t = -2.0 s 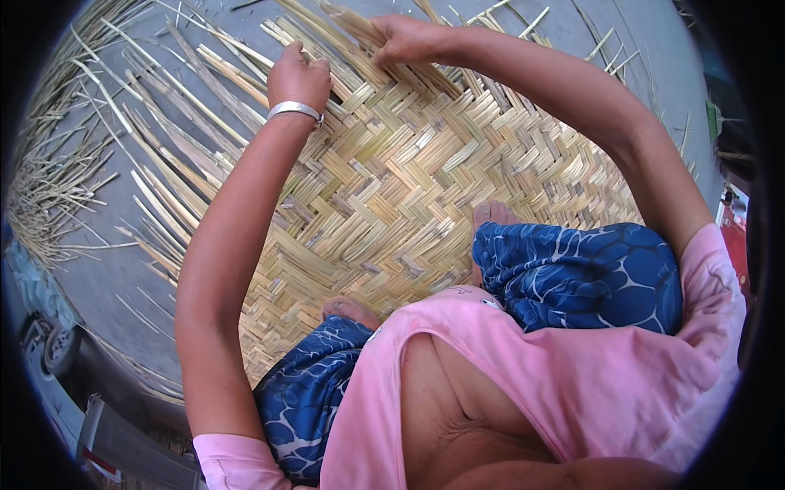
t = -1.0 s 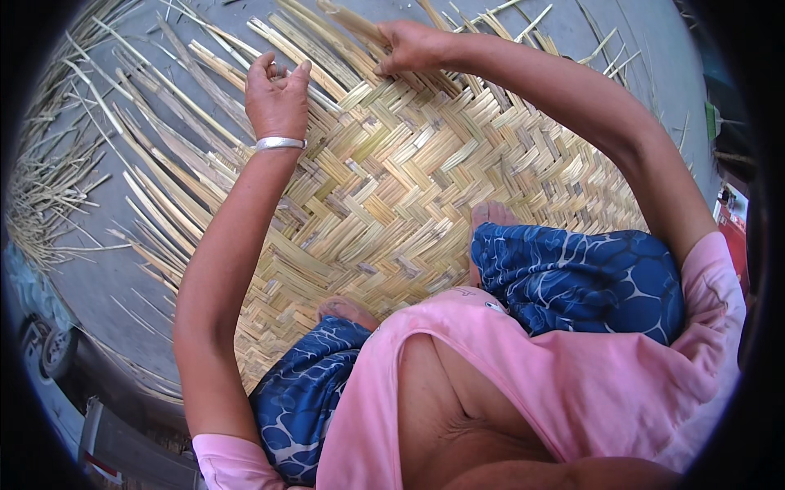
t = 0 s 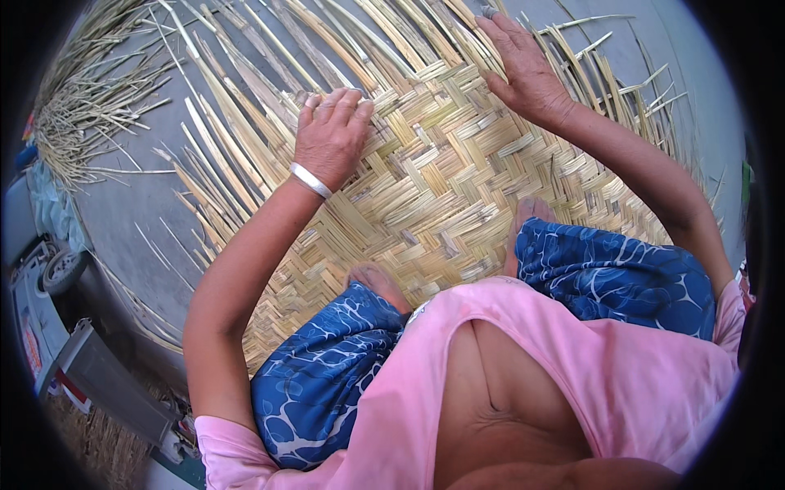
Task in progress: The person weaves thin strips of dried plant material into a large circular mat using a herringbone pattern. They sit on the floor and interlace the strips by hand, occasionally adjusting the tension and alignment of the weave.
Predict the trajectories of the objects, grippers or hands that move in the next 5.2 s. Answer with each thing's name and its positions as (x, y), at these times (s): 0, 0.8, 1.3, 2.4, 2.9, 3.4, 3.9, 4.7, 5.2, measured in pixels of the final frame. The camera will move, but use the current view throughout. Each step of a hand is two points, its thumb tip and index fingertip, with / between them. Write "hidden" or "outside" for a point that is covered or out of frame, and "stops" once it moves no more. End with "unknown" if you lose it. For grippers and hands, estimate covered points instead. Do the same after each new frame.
long yellowish dried reed strip: hidden (190, 51) (168, 139) (207, 188) (198, 181) (252, 15) (521, 32) (485, 101) (465, 122)
left hand: (366, 128)/(370, 103) (335, 125)/(330, 123) (347, 119)/(340, 123) (336, 120)/(329, 119) (339, 123)/(335, 121) (394, 54)/(419, 43) (365, 125)/(346, 103) (444, 211)/(449, 207) (457, 249)/(473, 221)
right hand: (491, 68)/(482, 16) (494, 152)/(475, 133) (494, 151)/(480, 133) (497, 147)/(484, 135) (499, 149)/(485, 135) (485, 149)/(468, 129) (501, 62)/(450, 51) (459, 175)/(453, 168) (456, 214)/(436, 198)

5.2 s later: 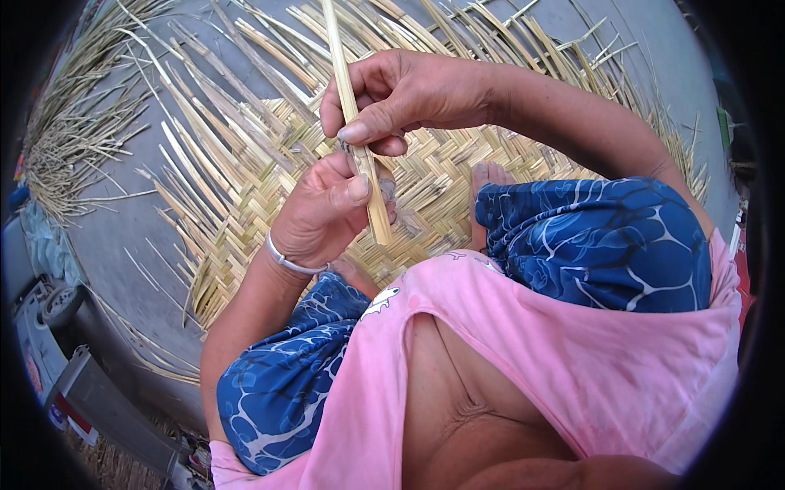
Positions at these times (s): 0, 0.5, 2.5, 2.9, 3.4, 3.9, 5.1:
long yellowish dried reed strip: (339, 61) (369, 69) (398, 80) (398, 72) (405, 66) (408, 57) (328, 69)
left hand: (361, 178)/(386, 160) (386, 178)/(367, 181) (396, 210)/(391, 217) (394, 216)/(388, 223) (393, 221)/(389, 225) (387, 229)/(381, 235) (360, 166)/(367, 173)
right hand: (346, 139)/(335, 138) (367, 149)/(375, 146) (388, 53)/(397, 58) (393, 35)/(399, 39) (400, 17)/(405, 20) outside (329, 131)/(341, 131)

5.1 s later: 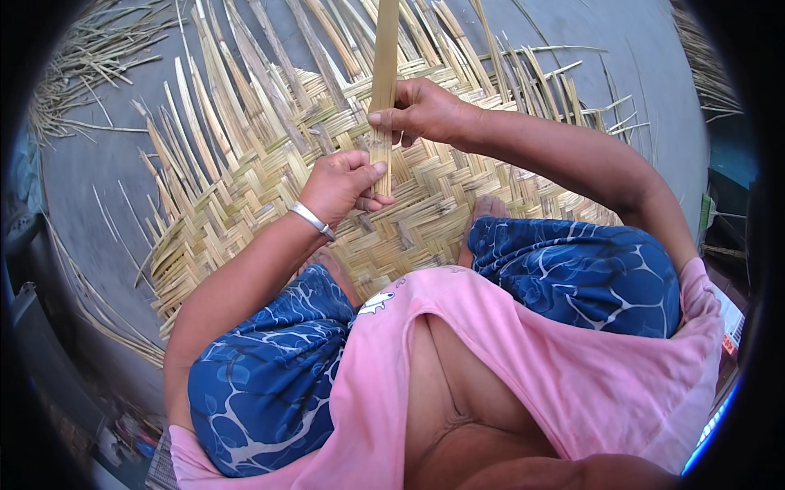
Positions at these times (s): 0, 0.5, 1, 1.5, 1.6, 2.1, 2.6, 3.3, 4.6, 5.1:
long yellowish dried reed strip: (385, 61) (370, 66) (337, 41) (344, 41) (346, 40) (345, 37) (314, 42) (302, 45) (286, 40) hidden
left hand: (384, 164)/(386, 173) (377, 165)/(380, 170) (320, 127)/(320, 109) (321, 130)/(323, 111) (320, 131)/(322, 111) (327, 126)/(328, 109) (323, 112)/(321, 102) (297, 35)/(296, 41) (203, 175)/(202, 170) (247, 335)/(241, 334)
right hand: (367, 120)/(374, 125) (360, 142)/(366, 147) (323, 79)/(331, 81) (331, 66)/(336, 70) (333, 65)/(338, 68) (331, 61)/(336, 64) (321, 82)/(333, 81) (306, 67)/(319, 69) (370, 102)/(339, 91) (399, 293)/(379, 270)

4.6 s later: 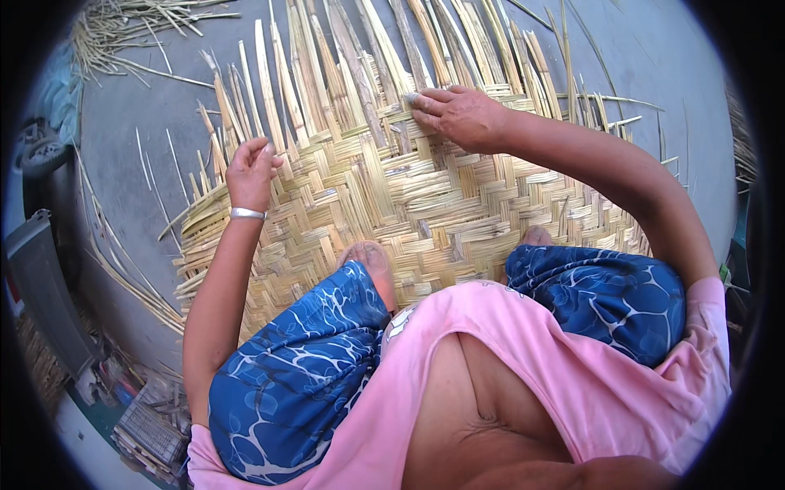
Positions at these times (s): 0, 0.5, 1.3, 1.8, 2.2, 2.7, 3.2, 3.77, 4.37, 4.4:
long flat tan reed strip: hidden hidden (264, 347) (219, 338) (318, 223) (565, 268) (519, 215) (580, 238) (683, 346) (679, 335)
left hand: (270, 146)/(268, 142) (252, 321)/(247, 319) (269, 347)/(269, 347) (196, 328)/(200, 326) (337, 222)/(330, 194) (436, 292)/(447, 252) (432, 266)/(426, 257) (463, 326)/(461, 300) (462, 333)/(463, 315) (461, 328)/(460, 310)
right hand: (442, 122)/(417, 106) (443, 287)/(426, 266) (432, 247)/(428, 232) (417, 253)/(416, 238) (393, 150)/(347, 146) (651, 312)/(669, 267) (534, 194)/(512, 195) (640, 160)/(591, 158) unknown

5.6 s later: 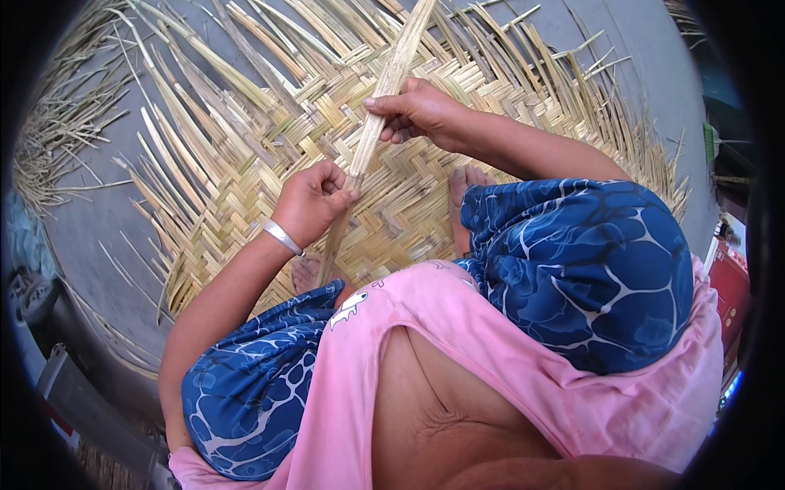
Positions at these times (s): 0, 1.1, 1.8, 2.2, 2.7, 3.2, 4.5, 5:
long flat tan reed strip: (385, 93) (362, 100) (365, 88) (364, 88) (365, 96) (362, 74) (207, 155) (235, 151)
left hand: (353, 193)/(344, 192) (332, 161)/(339, 164) (339, 160)/(341, 161) (328, 179)/(324, 182) (334, 194)/(321, 192) (296, 169)/(279, 172) (224, 139)/(226, 148) (186, 168)/(196, 165)
right hand: (367, 102)/(371, 115) (350, 123)/(348, 127) (349, 114)/(348, 121) (367, 70)/(361, 80) (362, 81)/(366, 91) (383, 49)/(386, 70) (244, 136)/(260, 129) (246, 147)/(256, 139)

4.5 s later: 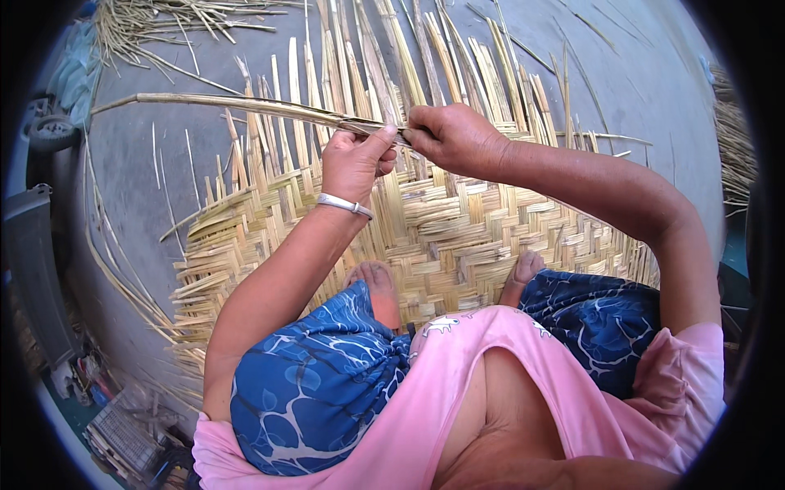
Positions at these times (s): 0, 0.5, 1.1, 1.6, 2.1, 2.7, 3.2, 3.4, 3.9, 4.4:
long flat tan reed strip: (362, 126) (384, 139) (383, 158) (390, 169) (403, 168) (426, 168) (445, 186) (438, 186) (417, 172) (418, 179)
left hand: (391, 125)/(383, 133) (322, 119)/(333, 123) (287, 135)/(298, 132) (252, 142)/(268, 139) (261, 136)/(264, 141) (341, 136)/(341, 139) (320, 136)/(324, 137) (325, 140)/(319, 137) (342, 140)/(330, 139) (344, 147)/(333, 148)
right hand: (412, 137)/(424, 138) (402, 145)/(410, 142) (424, 168)/(430, 161) (439, 180)/(444, 173) (455, 178)/(466, 173) (371, 141)/(374, 131) (372, 152)/(374, 141) (378, 158)/(381, 148) (355, 147)/(358, 138) (352, 155)/(350, 147)

